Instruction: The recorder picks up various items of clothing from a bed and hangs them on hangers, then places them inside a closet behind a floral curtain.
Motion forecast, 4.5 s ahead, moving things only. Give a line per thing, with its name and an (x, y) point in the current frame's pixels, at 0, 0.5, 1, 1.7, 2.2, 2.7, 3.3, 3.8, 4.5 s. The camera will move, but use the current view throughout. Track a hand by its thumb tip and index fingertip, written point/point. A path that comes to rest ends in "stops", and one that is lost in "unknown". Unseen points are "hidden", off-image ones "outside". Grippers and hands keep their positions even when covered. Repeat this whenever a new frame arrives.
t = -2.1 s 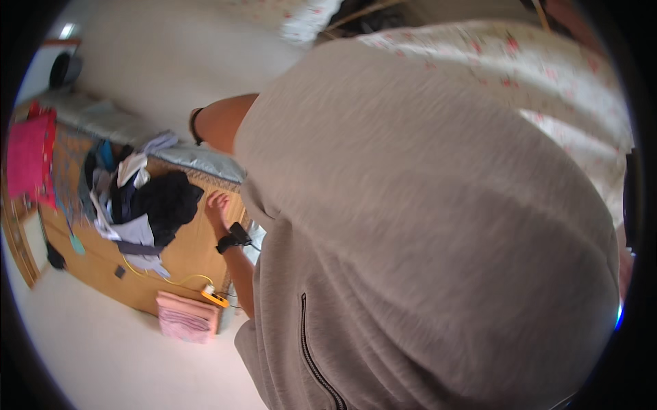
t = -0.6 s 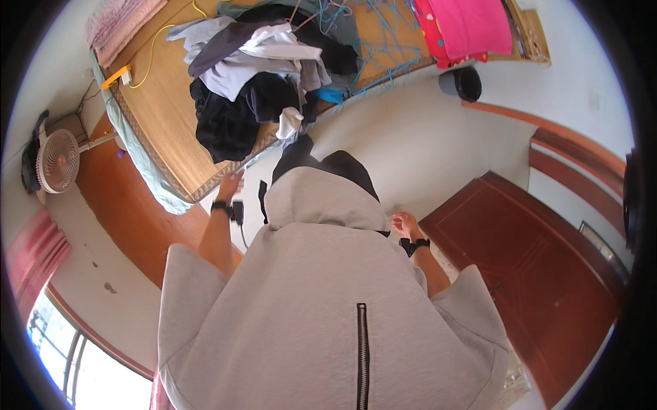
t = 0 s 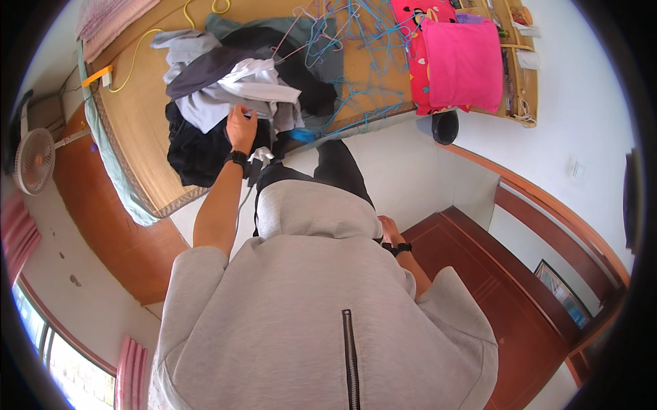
white T-shirt: (257, 82) (253, 92) (143, 76) (261, 111) (269, 104) (270, 106) (265, 134) (278, 153) (289, 284)
blue clothes hanger: (359, 111) (359, 111) (359, 111) (359, 111) (352, 117) (358, 110) (424, 81) (329, 90) (212, 178)
left hand: (255, 110)/(247, 109) (245, 99)/(234, 97) unknown
right hand: (377, 215)/(372, 216) (393, 127)/(390, 131) (352, 86)/(349, 89) (382, 96)/(381, 92) (368, 105)/(370, 101) (382, 104)/(384, 108) (429, 77)/(428, 82) (345, 135)/(337, 108) (279, 219)/(261, 201)

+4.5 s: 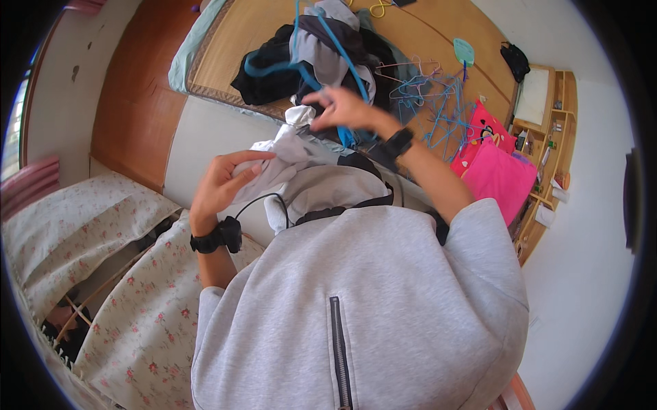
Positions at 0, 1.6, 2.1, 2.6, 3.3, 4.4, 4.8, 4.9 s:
white T-shirt: (285, 159) (275, 135) (286, 192) (230, 255) (174, 237) (114, 188) (111, 209) (111, 212)
blue clothes hanger: (313, 51) (165, 44) (157, 174) (172, 280) (134, 242) (84, 202) (89, 221) (85, 228)
left hand: (260, 165)/(270, 156) (344, 95)/(343, 74) (256, 137)/(248, 134) (234, 225)/(229, 221) (183, 258)/(173, 253) (133, 227)/(129, 228) (128, 235)/(124, 233) (129, 235)/(126, 233)
right hand: (315, 124)/(313, 105) (213, 75)/(229, 70) (227, 170)/(236, 162) (219, 242)/(221, 235) (175, 220)/(165, 220) (101, 156)/(109, 153) (98, 177)/(104, 176) (96, 183)/(102, 183)

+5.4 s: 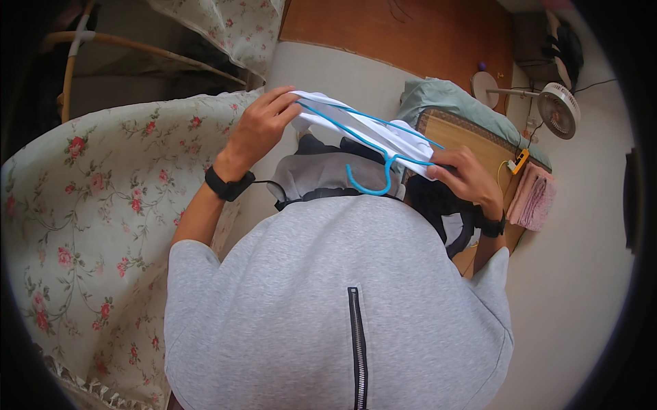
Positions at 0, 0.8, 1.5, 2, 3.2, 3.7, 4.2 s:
white T-shirt: (359, 128) (372, 121) (314, 126) (320, 142) (323, 133) (335, 119) (334, 91)
blue clothes hanger: (370, 141) (394, 91) (303, 134) (288, 104) (308, 125) (312, 91) (339, 50)
left hand: (291, 110)/(297, 104) (305, 111)/(301, 112) (282, 138)/(269, 143) (255, 115)/(250, 125) (292, 125)/(276, 128) (296, 98)/(281, 109) (239, 64)/(230, 50)
right hand: (430, 168)/(439, 171) (440, 104)/(447, 114) (416, 163)/(399, 129) (412, 165)/(364, 106) (384, 146)/(375, 141) (405, 99)/(404, 89) (420, 73)/(418, 72)

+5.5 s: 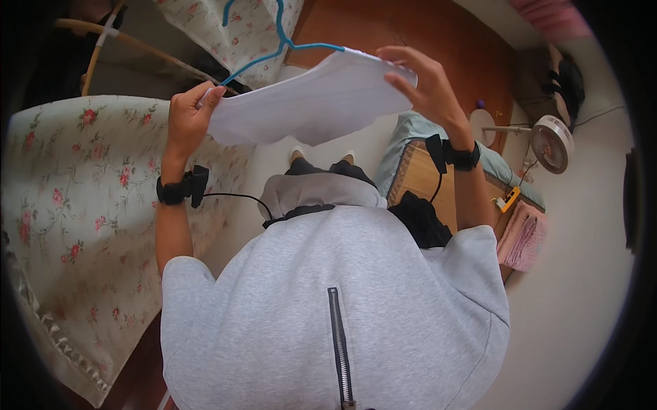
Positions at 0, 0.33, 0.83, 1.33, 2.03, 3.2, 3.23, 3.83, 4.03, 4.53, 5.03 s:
white T-shirt: (308, 105) (304, 101) (299, 100) (272, 69) (296, 56) outside outside outside outside outside hidden
blue clothes hanger: (284, 46) (284, 52) (252, 62) (224, 31) (215, 22) hidden hidden outside outside outside hidden
floral closet curtain panel: (241, 31) (241, 31) (241, 31) (241, 31) outside outside outside outside outside outside outside
left hand: (225, 84)/(212, 100) (247, 78)/(235, 93) (229, 64)/(228, 79) (191, 49)/(197, 53) outside (311, 13)/(308, 13) (310, 15)/(308, 16) (313, 11)/(311, 13) (312, 11)/(311, 12) (304, 22)/(299, 23) (410, 172)/(406, 172)
right hand: (384, 73)/(380, 56) (373, 84)/(371, 82) (351, 65)/(351, 67) (293, 26)/(304, 32) (288, 22)/(290, 22) outside outside outside outside outside (311, 80)/(310, 83)

